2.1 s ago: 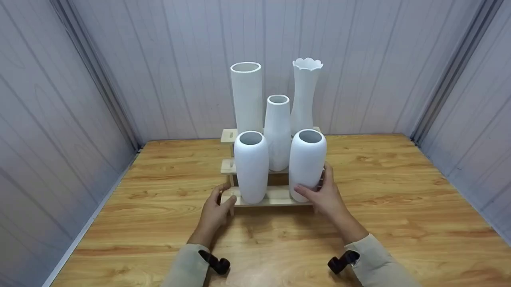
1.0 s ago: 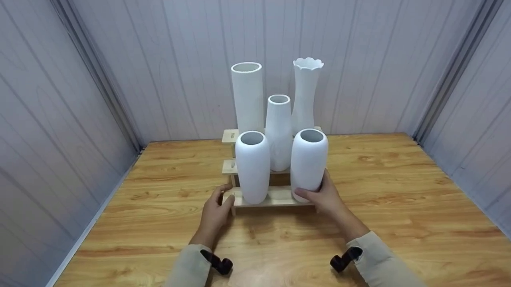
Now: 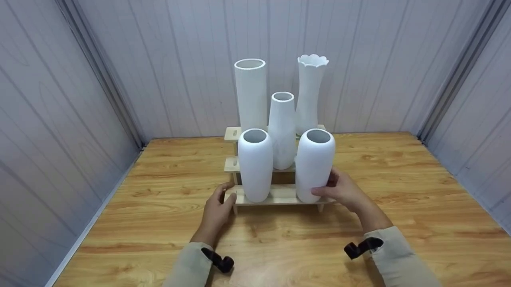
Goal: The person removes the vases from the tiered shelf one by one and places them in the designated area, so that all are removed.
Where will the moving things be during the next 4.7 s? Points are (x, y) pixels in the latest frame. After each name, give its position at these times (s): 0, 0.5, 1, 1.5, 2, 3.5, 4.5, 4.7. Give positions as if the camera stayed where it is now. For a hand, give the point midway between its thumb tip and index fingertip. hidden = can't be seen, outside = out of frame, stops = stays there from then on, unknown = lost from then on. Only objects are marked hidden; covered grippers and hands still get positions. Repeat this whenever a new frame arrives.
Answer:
white rounded vase: (315, 165) (321, 168) (329, 169) (335, 167) (340, 165) (357, 161) (356, 166) (357, 167)
right hand: (310, 177) (316, 179) (324, 179) (331, 177) (337, 176) (351, 171) (351, 176) (351, 177)

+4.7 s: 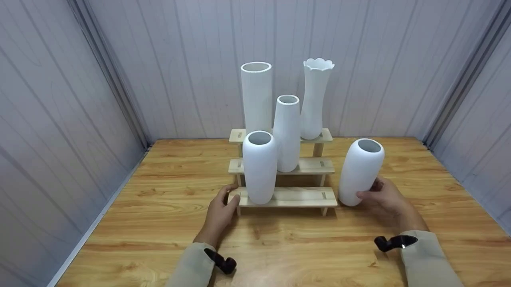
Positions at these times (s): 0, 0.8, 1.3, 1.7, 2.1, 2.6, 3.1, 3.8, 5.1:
white rounded vase: (361, 171) (360, 173) (358, 170) (357, 167) (354, 162) (352, 158) (350, 155) stops
right hand: (355, 181) (355, 182) (354, 179) (355, 175) (352, 171) (350, 168) (349, 164) (348, 163) (350, 170)

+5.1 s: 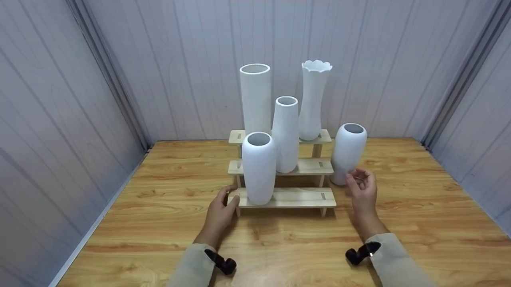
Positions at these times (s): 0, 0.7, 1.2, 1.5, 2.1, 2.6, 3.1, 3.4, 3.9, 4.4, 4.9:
right hand: (349, 171) (318, 177) (298, 177) (286, 179) (273, 180) (269, 179) (264, 177) (264, 176) (263, 179) stops

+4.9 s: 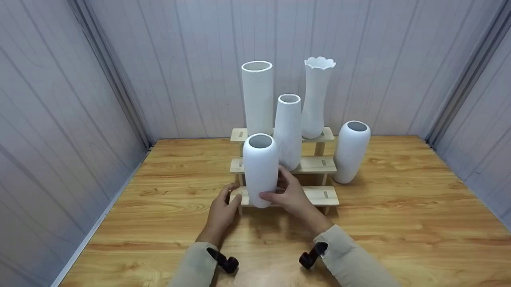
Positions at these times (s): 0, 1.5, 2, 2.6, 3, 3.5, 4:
white rounded vase: (261, 170) (279, 179) (288, 182) (303, 188) (317, 190) (331, 192) (344, 193)
right hand: (262, 178) (279, 186) (288, 189) (304, 194) (317, 196) (331, 200) (343, 199)

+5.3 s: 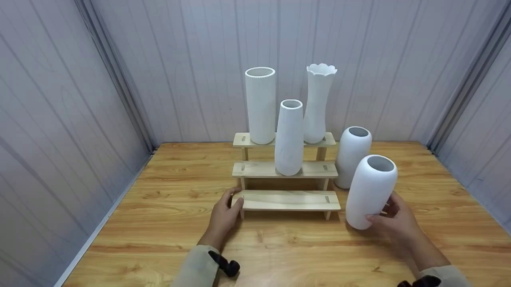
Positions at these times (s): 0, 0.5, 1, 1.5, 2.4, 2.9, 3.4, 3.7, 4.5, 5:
white rounded vase: (370, 192) (371, 193) (372, 192) (379, 186) (386, 175) (387, 170) (385, 164) (384, 161) (382, 158) (381, 158)
right hand: (368, 198) (369, 198) (369, 198) (376, 191) (383, 181) (385, 176) (387, 172) (386, 170) (384, 167) (382, 166)

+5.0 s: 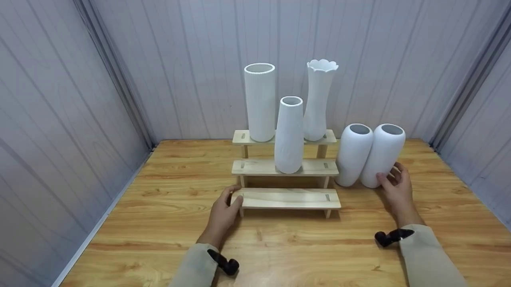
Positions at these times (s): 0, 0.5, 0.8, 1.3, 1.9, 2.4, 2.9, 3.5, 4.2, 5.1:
right hand: (384, 164) (385, 166) (385, 170) (382, 171) (354, 168) (335, 161) (318, 154) (302, 148) (292, 143) (289, 145)

